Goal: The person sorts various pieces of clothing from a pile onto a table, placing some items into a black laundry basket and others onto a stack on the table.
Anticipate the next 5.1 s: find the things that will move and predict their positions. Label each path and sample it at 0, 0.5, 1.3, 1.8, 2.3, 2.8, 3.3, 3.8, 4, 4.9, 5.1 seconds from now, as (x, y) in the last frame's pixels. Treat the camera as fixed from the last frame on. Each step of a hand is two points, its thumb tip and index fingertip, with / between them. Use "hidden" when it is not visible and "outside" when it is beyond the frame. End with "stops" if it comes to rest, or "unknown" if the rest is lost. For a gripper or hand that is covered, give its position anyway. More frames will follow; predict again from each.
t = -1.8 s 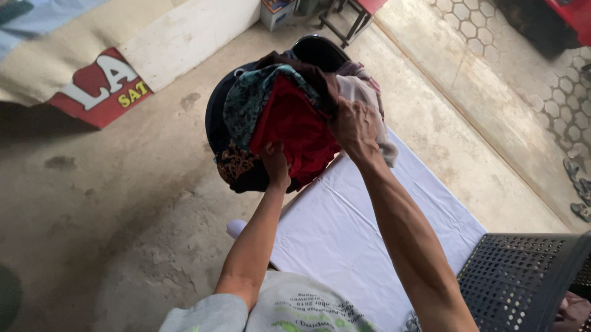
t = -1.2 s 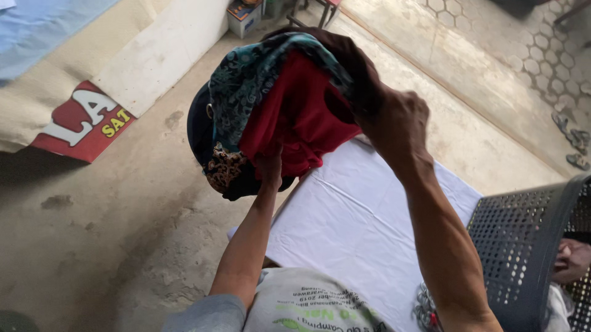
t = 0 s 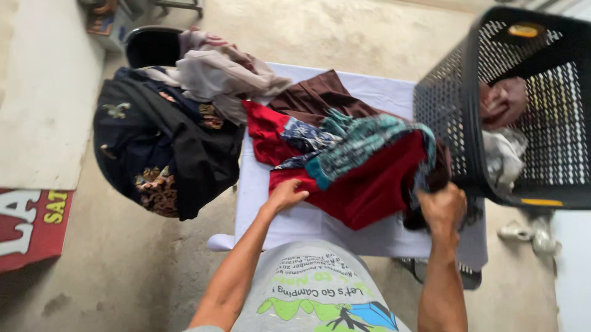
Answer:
brown garment: (328, 100) (505, 79) (342, 141) (339, 149) (360, 146) (363, 149) (363, 151) (377, 153) (393, 154) (366, 147) (365, 149)
teal patterned garment: (365, 143) (422, 80) (409, 227) stops
red garment: (360, 189) (382, 132) (283, 124) stops
navy patterned garment: (307, 136) (315, 98) (293, 133) stops
grey plastic hanger: hidden hidden hidden hidden hidden (366, 192) (366, 183) (390, 164) (416, 157) (392, 153) (388, 161)
left hand: (308, 196)/(302, 183) (294, 190)/(287, 180) (292, 210)/(285, 203) (318, 205)/(320, 192) (344, 200)/(352, 179) (335, 182)/(335, 169) (338, 178)/(336, 165) (346, 191)/(350, 158) (350, 176)/(350, 144) (314, 167)/(303, 150) (312, 172)/(297, 154)
right hand: (420, 189)/(434, 187) (480, 136)/(497, 138) (330, 222)/(334, 200) (337, 212)/(332, 209) (367, 187)/(366, 184) (361, 209)/(371, 178) (358, 200)/(371, 189) (386, 183)/(393, 173) (406, 177)/(416, 158) (388, 172)/(394, 164) (390, 169)/(392, 172)

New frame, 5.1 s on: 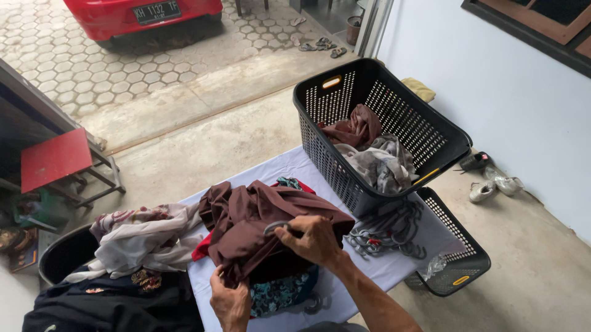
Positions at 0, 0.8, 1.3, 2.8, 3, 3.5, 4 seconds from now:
brown garment: (263, 226) (262, 222) (262, 224) (236, 216) (244, 230) (247, 223) (263, 223)
grey plastic hanger: (276, 228) (302, 208) (298, 200) (272, 209) (293, 219) (313, 224) (333, 220)
left hand: (241, 272)/(220, 265) (232, 250)/(218, 242) (212, 252)/(210, 241) (275, 244)/(268, 239) (288, 259)/(281, 246) (242, 229)/(234, 225) (271, 232)/(256, 217)
right hand: (279, 234)/(288, 231) (303, 206)/(301, 209) (303, 198)/(305, 204) (266, 242)/(279, 201) (287, 223)/(283, 214) (338, 192)/(324, 189) (355, 186)/(343, 184)

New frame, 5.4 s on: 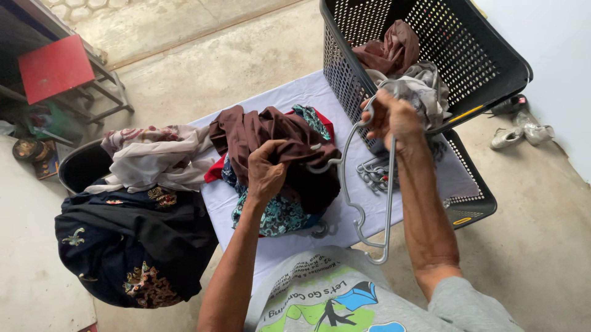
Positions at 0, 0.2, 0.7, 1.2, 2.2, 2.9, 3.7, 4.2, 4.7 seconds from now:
brown garment: (274, 149) (276, 149) (275, 144) (288, 149) (301, 147) (286, 149) (274, 150) (252, 159) (241, 161)
grey plastic hanger: (365, 180) (364, 184) (363, 198) (393, 201) (449, 187) (394, 166) (397, 175) stops
left hand: (294, 152)/(291, 142) (293, 151)/(292, 145) (282, 154)/(284, 141) (277, 170)/(279, 153) (281, 171)/(286, 151) (276, 177)/(278, 160) (261, 181)/(263, 161) (233, 170)/(229, 154) (234, 183)/(233, 194)
right hand: (381, 91)/(367, 105) (365, 108)/(354, 120) (344, 133)/(333, 144) (437, 171)/(425, 174) (501, 196)/(491, 193) (380, 177)/(381, 178) (349, 170)/(346, 174) (267, 178)/(262, 161) (266, 162)/(265, 159)

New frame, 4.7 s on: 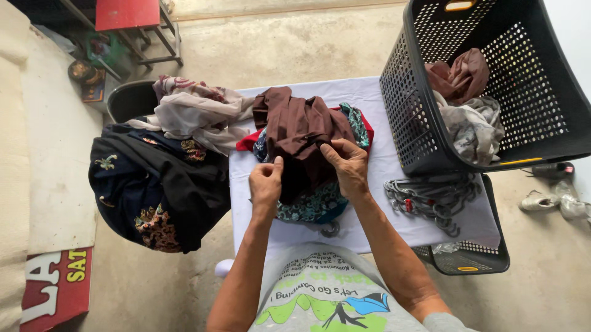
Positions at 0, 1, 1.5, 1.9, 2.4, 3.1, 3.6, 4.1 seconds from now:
brown garment: (297, 138) (281, 154) (274, 210) (307, 170) (338, 174) (336, 169) (360, 194) (384, 205)
left hand: (281, 157)/(275, 168) (248, 181)/(241, 172) (227, 266)/(226, 235) (264, 241)/(271, 206) (320, 206)/(299, 164) (312, 171)/(307, 155) (314, 191)/(311, 180) (315, 192)/(315, 173)
right hand: (324, 147)/(323, 144) (312, 182)/(310, 169) (299, 173)/(303, 147) (346, 125)/(334, 122) (327, 172)/(326, 167) (372, 178)/(357, 188) (363, 174)/(340, 170) (391, 178)/(367, 161)

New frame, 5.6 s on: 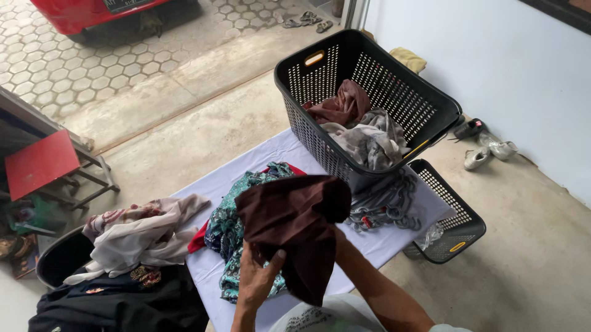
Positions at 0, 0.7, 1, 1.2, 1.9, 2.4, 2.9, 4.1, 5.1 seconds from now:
brown garment: (297, 226) (354, 95) (344, 106) stops
teal patterned garment: (231, 226) (231, 226) (231, 226) (231, 226) (208, 264) (152, 277) (158, 268) (130, 282) outside
grey plastic hanger: hidden hidden hidden hidden hidden hidden hidden (287, 219) (264, 234)
left hand: (284, 250)/(266, 223) (264, 243)/(255, 226) (260, 245)/(255, 232) (254, 244)/(252, 235) (246, 271)/(218, 274) (212, 255)/(202, 258) (216, 243)/(196, 223) (215, 241)/(224, 230) (240, 214)/(240, 214)
right hand: (321, 205)/(297, 207) (384, 95)/(367, 86) (298, 191)/(295, 187) (283, 241)/(281, 233) (284, 251)/(282, 248) (272, 215)/(264, 215) (266, 167)/(258, 170) (279, 188)/(272, 182) (264, 241)/(268, 244)

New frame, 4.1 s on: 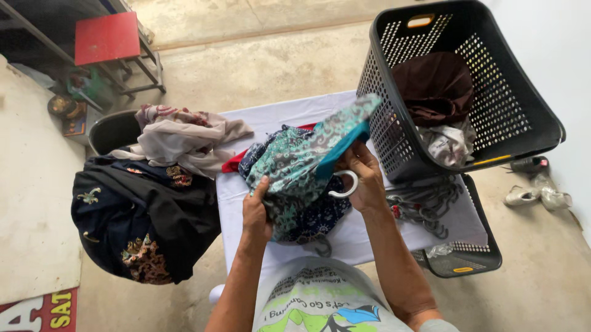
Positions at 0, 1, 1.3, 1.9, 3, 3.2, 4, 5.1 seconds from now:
teal patterned garment: (309, 166) (289, 182) (293, 187) (295, 186) (322, 164) (326, 163) (365, 165) (358, 165)
grey plastic hanger: (344, 183) (307, 189) (307, 201) (320, 185) (354, 172) (352, 171) (434, 188) (420, 204)
left hand: (263, 178)/(272, 171) (300, 160)/(298, 160) (296, 158)/(286, 143) (267, 140)/(263, 144) (308, 185)/(300, 173) (311, 187)/(308, 186) (373, 180)/(380, 164) (371, 165)/(368, 162)
right hand: (349, 149)/(343, 140) (306, 196)/(308, 200) (308, 208)/(314, 210) (321, 196)/(317, 193) (367, 185)/(357, 185) (361, 188)/(352, 187) (447, 221)/(444, 217) (414, 198)/(420, 198)

